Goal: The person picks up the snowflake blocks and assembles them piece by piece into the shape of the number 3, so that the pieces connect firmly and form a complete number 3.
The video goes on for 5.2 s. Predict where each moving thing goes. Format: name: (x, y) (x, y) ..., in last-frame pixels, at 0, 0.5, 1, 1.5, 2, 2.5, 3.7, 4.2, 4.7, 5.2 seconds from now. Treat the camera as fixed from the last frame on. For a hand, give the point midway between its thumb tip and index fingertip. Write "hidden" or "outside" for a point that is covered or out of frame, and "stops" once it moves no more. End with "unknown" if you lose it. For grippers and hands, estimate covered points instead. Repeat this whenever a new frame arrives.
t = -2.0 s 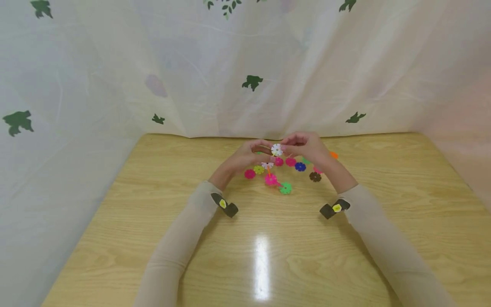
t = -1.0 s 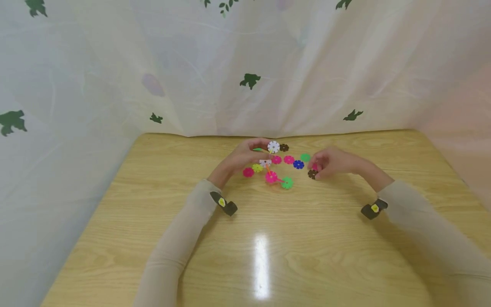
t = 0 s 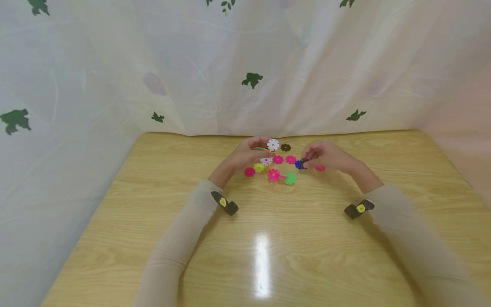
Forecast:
multicolored snowflake block chain: (267, 162) (266, 161) (268, 163) (264, 165) (263, 165) (265, 166) (267, 176) (268, 178) (276, 181) (279, 181)
brown snowflake block: (304, 163) (285, 145) (286, 145) (279, 147) (279, 149) (278, 149) (275, 153) (275, 154) stops
left hand: (273, 149) (273, 148) (275, 150) (274, 150) (273, 151) (273, 151) (276, 154) (277, 154) (276, 157) (277, 159)
right hand: (304, 163) (286, 142) (286, 143) (281, 147) (280, 149) (279, 149) (277, 152) (277, 153) (293, 145) (318, 158)

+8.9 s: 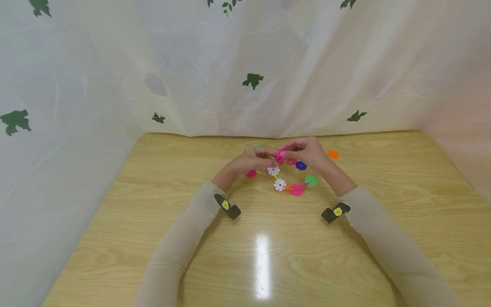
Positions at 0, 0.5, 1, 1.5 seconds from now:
right hand: (281, 152) (281, 153) (284, 152) (311, 148)

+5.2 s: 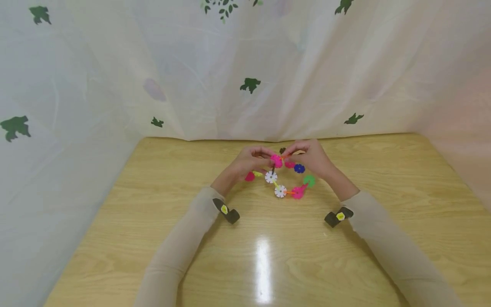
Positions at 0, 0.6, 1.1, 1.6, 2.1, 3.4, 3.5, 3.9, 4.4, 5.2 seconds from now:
green snowflake block: hidden hidden hidden hidden hidden (320, 161) (320, 162) (310, 159) (290, 149) (288, 150)
right hand: (284, 158) (284, 158) (284, 158) (282, 160) (285, 157) (320, 162) (320, 162) (310, 157) (293, 148) (291, 148)

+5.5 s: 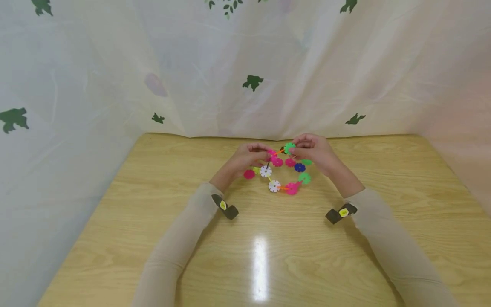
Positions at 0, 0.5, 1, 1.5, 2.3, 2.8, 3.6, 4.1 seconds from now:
multicolored snowflake block chain: (275, 186) (274, 186) (273, 185) (273, 186) (267, 185) (264, 184) stops

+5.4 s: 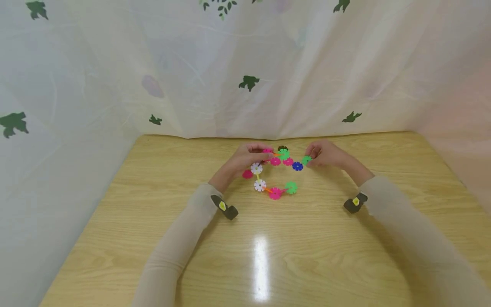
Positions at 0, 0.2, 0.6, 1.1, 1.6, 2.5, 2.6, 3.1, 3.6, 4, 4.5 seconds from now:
multicolored snowflake block chain: (260, 185) (260, 186) (258, 185) (258, 185) (258, 186) (255, 190) (255, 190) (255, 190) stops
green snowflake block: (284, 154) (283, 154) (279, 151) (279, 151) (278, 152) (273, 156) stops
green snowflake block: (306, 159) (302, 158) (290, 150) (288, 150) (287, 153) (280, 157) (280, 157) (279, 157) (278, 158) stops
right hand: (307, 161) (304, 156) (292, 149) (292, 150) (288, 152) (284, 156) (284, 156) (284, 156) (283, 157) (281, 158) (289, 159)

